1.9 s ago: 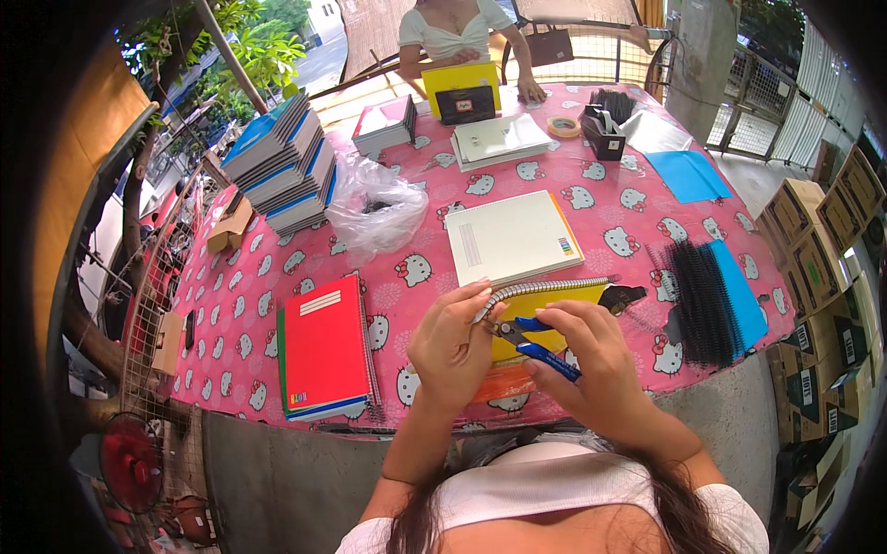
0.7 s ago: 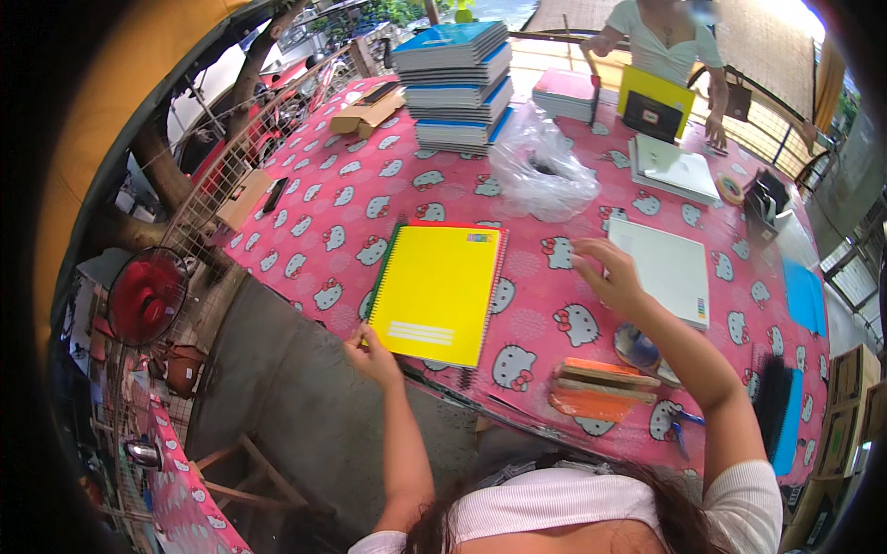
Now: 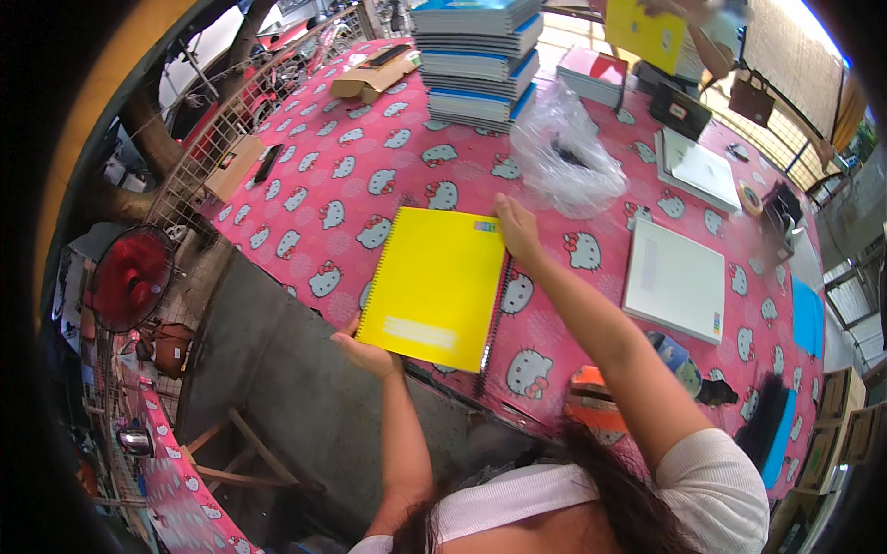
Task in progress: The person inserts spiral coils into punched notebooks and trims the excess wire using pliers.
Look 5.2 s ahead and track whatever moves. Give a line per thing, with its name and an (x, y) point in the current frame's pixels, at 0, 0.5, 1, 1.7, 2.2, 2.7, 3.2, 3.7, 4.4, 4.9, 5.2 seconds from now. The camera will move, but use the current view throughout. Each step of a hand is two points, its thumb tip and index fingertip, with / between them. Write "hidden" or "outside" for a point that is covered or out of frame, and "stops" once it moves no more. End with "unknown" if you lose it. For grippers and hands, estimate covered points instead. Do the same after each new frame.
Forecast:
white notebook: (676, 280) (676, 280) (676, 278) (700, 363) (595, 364) (646, 407) (638, 395) (635, 395) (633, 390) (632, 398) (625, 396)
blue patterned slipper: (676, 360) (676, 360) (676, 360) (676, 360) (676, 360) (676, 360) (676, 360) (676, 360) (676, 360) (671, 358) (727, 360)
black spiral coil: hidden hidden hidden hidden hidden (731, 407) (730, 425) (729, 427) (726, 427) (719, 443) (719, 442)
left hand: (333, 335)/(358, 315) (622, 397)/(633, 374) (629, 402)/(639, 399) (687, 392)/(696, 353) (647, 393)/(666, 351) (677, 427)/(687, 416) (695, 419)/(695, 408) (691, 422)/(695, 408) (681, 412)/(692, 400) (681, 429)/(693, 411) (680, 427)/(685, 412)
right hand: (496, 197)/(491, 216) (626, 309)/(615, 296) (626, 305)/(614, 285) (712, 400)/(729, 369) (638, 409)/(643, 398) (744, 380)/(750, 376) (716, 428)/(730, 415) (723, 425)/(726, 414) (712, 420)/(722, 410) (672, 378)/(685, 362) (712, 380)/(718, 352)

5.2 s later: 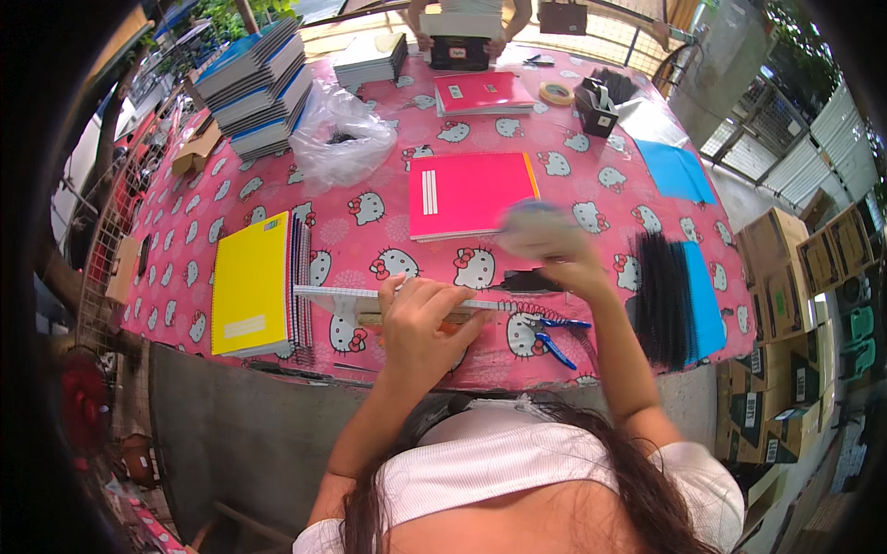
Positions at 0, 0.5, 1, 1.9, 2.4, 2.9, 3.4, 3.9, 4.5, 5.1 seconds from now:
white notebook: (395, 303) (411, 302) (426, 294) (437, 295) (427, 283) (433, 290) (455, 274) (503, 265) (428, 260) (248, 289)
blue-handled pliers: (552, 335) (552, 335) (552, 335) (552, 335) (552, 335) (552, 335) (561, 339) (493, 300) (555, 312) (554, 335)
blue patterned slipper: (541, 233) (571, 232) (492, 244) (429, 238) (376, 239) (470, 259) hidden hidden hidden (470, 262)
black spiral coil: (547, 314) (538, 301) (514, 292) (474, 282) (439, 271) (432, 276) (454, 243) (500, 235) (423, 218) (280, 281)
left hand: (482, 315)/(468, 294) (446, 302)/(432, 276) (412, 295)/(388, 274) (375, 299)/(349, 280) (336, 285)/(314, 265) (323, 281)/(317, 271) (377, 247)/(358, 245) (448, 258)/(436, 254) (306, 224)/(288, 225) (256, 196)/(247, 177)
right hand: (534, 261)/(528, 231) (517, 270)/(505, 234) (493, 283)/(472, 249) (438, 272)/(407, 234) (409, 257)/(377, 228) (501, 297)/(504, 270) (553, 355)/(562, 319) (493, 326)/(506, 265) (551, 327)/(555, 302) (439, 232)/(434, 218)

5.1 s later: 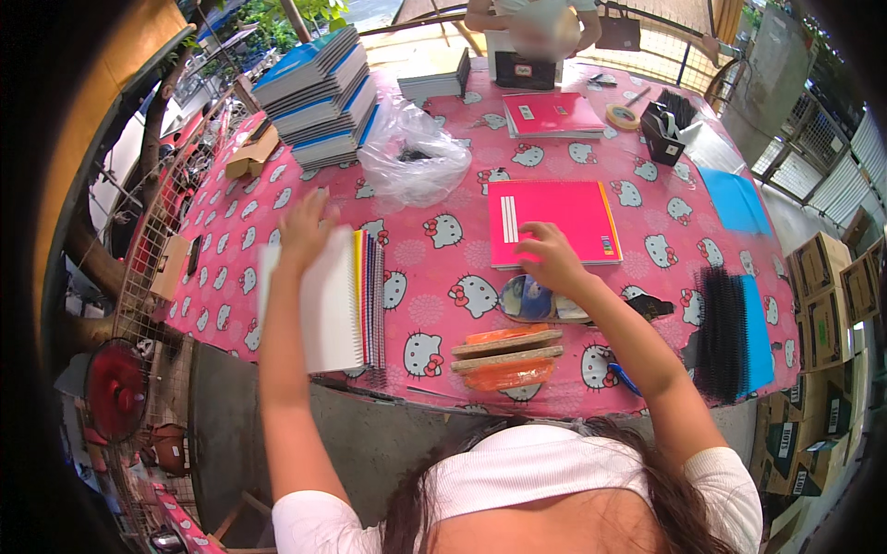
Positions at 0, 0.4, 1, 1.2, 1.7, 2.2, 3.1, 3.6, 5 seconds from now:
pink notebook: (550, 222) (550, 222) (550, 222) (550, 222) (550, 222) (567, 219) (495, 315) (516, 325) (500, 330)
black spiral coil: hidden hidden hidden hidden hidden hidden hidden (704, 315) (641, 349)
left hand: (332, 213)/(321, 192) (373, 252)/(365, 230) (513, 358)/(542, 328) (517, 356)/(544, 330) (518, 350)/(544, 326) (523, 317)/(511, 275) (469, 294)/(389, 260) (576, 331)/(575, 312) (577, 346)/(570, 328)
right hand: (522, 263)/(518, 248) (511, 269)/(501, 265) (510, 261)/(490, 258) (511, 262)/(497, 255) (507, 261)/(494, 257) (529, 216)/(517, 194) (564, 356)/(559, 337) (705, 297)/(714, 290) (609, 348)/(613, 329)

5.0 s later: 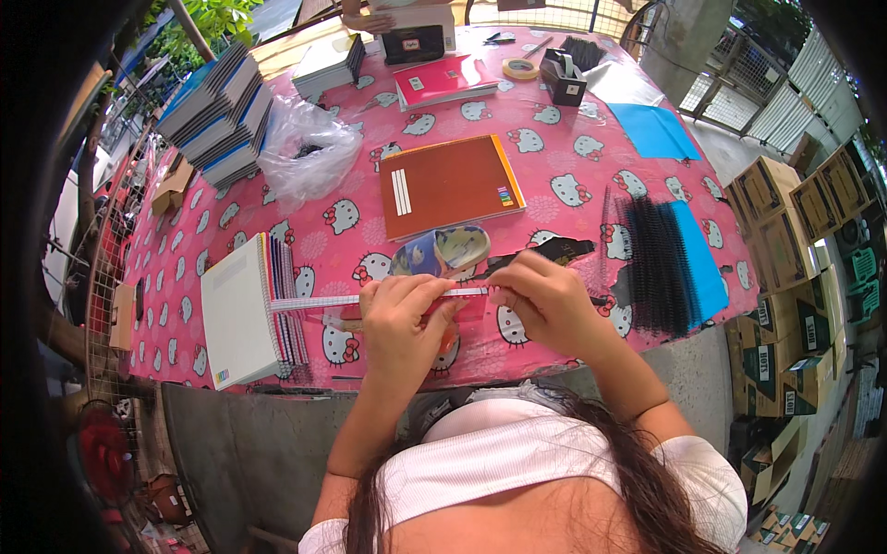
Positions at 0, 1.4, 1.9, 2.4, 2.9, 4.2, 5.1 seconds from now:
pink notebook: (381, 303) (373, 315) (375, 321) (388, 315) (386, 318) (363, 312) (421, 270)
blue-handled pliers: (547, 316) (547, 316) (547, 316) (547, 316) (547, 316) (547, 316) (422, 313)
blue patterned slipper: (441, 253) (489, 250) (449, 256) (529, 212) (460, 227) (427, 241) hidden
black spiral coil: (534, 292) (503, 300) (485, 329) (491, 316) (431, 317) (342, 305) (404, 245)
left hand: (460, 303)/(447, 285) (455, 311)/(431, 301) (412, 319)/(371, 290) (426, 313)/(395, 292) (377, 310)/(351, 291) (317, 299)/(305, 276) (400, 266)/(374, 269)
right hand: (495, 298)/(494, 276) (506, 278)/(493, 254) (484, 276)/(467, 251) (481, 267)/(460, 236) (455, 273)/(426, 245) (459, 262)/(451, 237) (421, 328)/(423, 286)

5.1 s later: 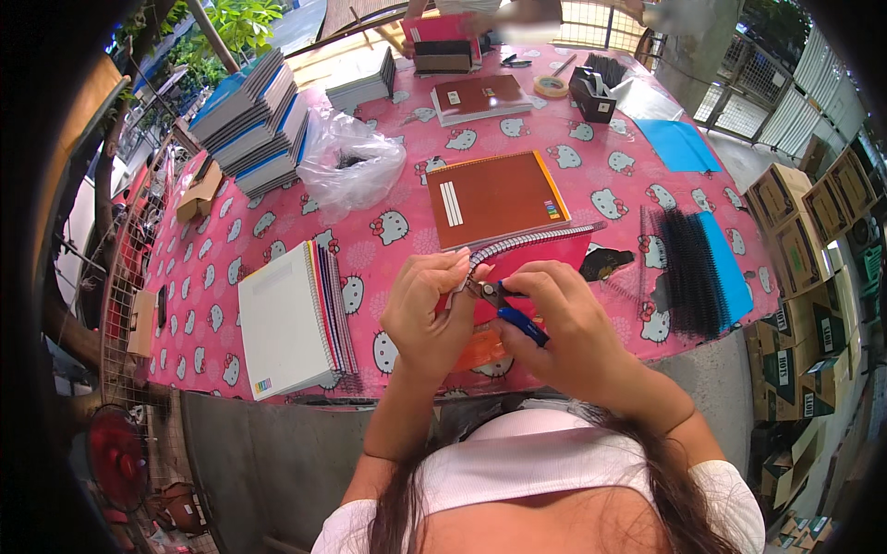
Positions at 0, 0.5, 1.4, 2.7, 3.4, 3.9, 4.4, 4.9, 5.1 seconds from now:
pink notebook: (527, 266) (505, 270) (282, 321) stops
brown notebook: (495, 198) (495, 198) (495, 198) (499, 190) (459, 264) (450, 299) (455, 302) stops
blue-handled pliers: (510, 310) (526, 317) hidden (596, 316) stops
black spiral coil: (527, 240) (514, 239) (319, 300) (318, 308) stops
black spiral coil: hidden hidden hidden hidden hidden hidden (617, 268) (590, 276) (597, 279)
left hand: (483, 268)/(460, 270) (457, 271)/(444, 272) (241, 389)/(248, 380) (484, 289)/(468, 267) (376, 289)/(347, 255) (382, 327)/(340, 306) (524, 322)/(505, 267) (537, 294)/(529, 285) (540, 299)/(528, 291)
right hand: (507, 326)/(514, 284) (533, 318)/(523, 304) (297, 223)/(303, 231) (459, 206)/(449, 200) (538, 285)/(540, 275) (529, 315)/(526, 284) (594, 241)/(593, 227) (590, 286)/(575, 262) (582, 289)/(576, 265)

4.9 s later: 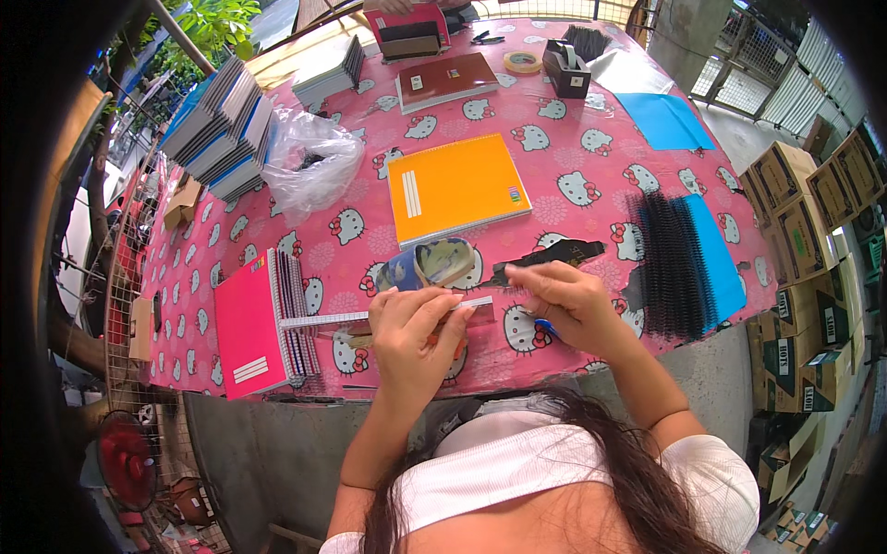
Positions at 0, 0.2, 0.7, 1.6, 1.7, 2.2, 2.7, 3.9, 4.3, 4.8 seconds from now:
brown notebook: (384, 316) (385, 318) (382, 319) (377, 326) (375, 332) (371, 335) (378, 324) (385, 320) (385, 325) (365, 328)
blue patterned slipper: (427, 266) (427, 266) (427, 266) (427, 266) (427, 266) (458, 212) (546, 231) (435, 252) (413, 231) (355, 261)
black spiral coil: (534, 284) (539, 289) (529, 292) (517, 309) (516, 318) (520, 314) (532, 295) (447, 303) (410, 300) (391, 306)
left hand: (465, 308)/(454, 299) (468, 313)/(455, 305) (465, 313)/(453, 295) (461, 321)/(454, 305) (467, 331)/(460, 315) (462, 331)/(439, 315) (453, 317)/(411, 276) (397, 322)/(362, 308) (364, 320)/(325, 310) (324, 320)/(297, 305)
right hand: (537, 293)/(513, 269) (523, 299)/(511, 274) (500, 304)/(499, 281) (480, 317)/(480, 294) (502, 325)/(493, 311) (469, 250)/(459, 228) (498, 283)/(473, 244) (452, 270)/(427, 252) (408, 279)/(384, 258) (380, 274)/(354, 262)

